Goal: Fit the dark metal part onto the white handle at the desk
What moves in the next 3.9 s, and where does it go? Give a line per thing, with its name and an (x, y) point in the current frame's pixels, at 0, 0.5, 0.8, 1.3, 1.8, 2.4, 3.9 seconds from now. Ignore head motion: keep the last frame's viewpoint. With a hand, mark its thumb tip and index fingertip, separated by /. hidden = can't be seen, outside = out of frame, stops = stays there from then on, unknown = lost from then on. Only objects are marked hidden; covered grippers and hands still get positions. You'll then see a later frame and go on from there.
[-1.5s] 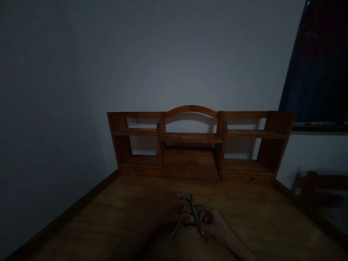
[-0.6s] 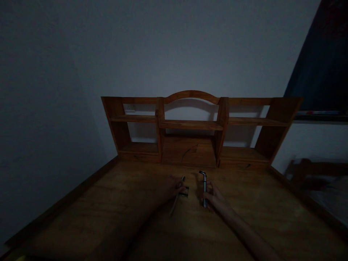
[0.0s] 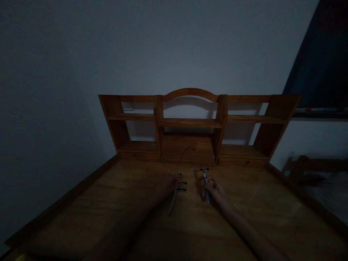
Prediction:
white toothbrush with dark bristles: (175, 195) (173, 195) (176, 184) stops
dark razor cartridge: (204, 169) (201, 170) (196, 174) (195, 178) (196, 176) stops
left hand: (181, 180)/(182, 176) (181, 182)/(181, 182) (193, 169)/(195, 174) (195, 174)/(198, 179) (194, 175)/(198, 180) (192, 174)/(197, 178) (193, 173)/(199, 177)
right hand: (204, 183)/(207, 183) (207, 183)/(207, 182) (204, 181)/(203, 183) (203, 183)/(201, 185) (204, 181)/(201, 188) (203, 183)/(200, 191) (206, 182)/(203, 187)

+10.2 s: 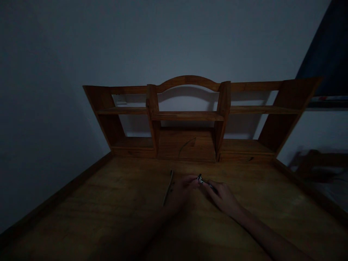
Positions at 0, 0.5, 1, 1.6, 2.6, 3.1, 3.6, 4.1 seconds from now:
left hand: (197, 181)/(200, 179) (199, 181)/(199, 178) (197, 179)/(199, 179) (195, 179)/(199, 180) (196, 179)/(198, 179) (195, 179)/(198, 182) (189, 173)/(195, 178) (193, 177)/(199, 181)

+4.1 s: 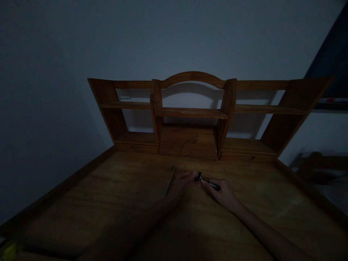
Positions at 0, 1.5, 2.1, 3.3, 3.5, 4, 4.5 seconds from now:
silver and black razor handle: (210, 184) (213, 180) (212, 181) (217, 174) stops
white toothbrush with dark bristles: (170, 184) (167, 189) hidden (194, 185) (193, 192) (191, 200) (191, 200)
dark razor cartridge: (198, 176) (192, 169) (192, 169) (192, 169) (192, 169) (194, 170) (176, 174)
left hand: (195, 173)/(200, 177) (180, 172)/(182, 173) unknown
right hand: (205, 182)/(205, 189) (210, 178)/(209, 184) (209, 180)/(205, 184) (214, 173)/(208, 172) (215, 172)/(210, 173) stops

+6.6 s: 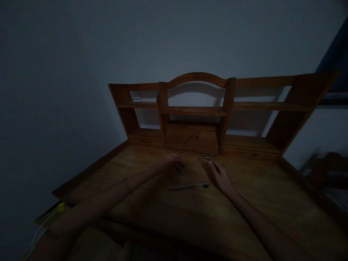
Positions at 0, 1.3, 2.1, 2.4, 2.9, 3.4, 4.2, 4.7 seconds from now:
white toothbrush with dark bristles: (188, 186) (188, 186) (195, 175) (192, 161) stops
left hand: (181, 164)/(181, 166) (178, 169)/(182, 168) (193, 178)/(193, 177) (191, 164)/(196, 159) (193, 166)/(197, 168) (191, 164)/(195, 166) (193, 166)/(198, 166) (192, 165)/(196, 163)

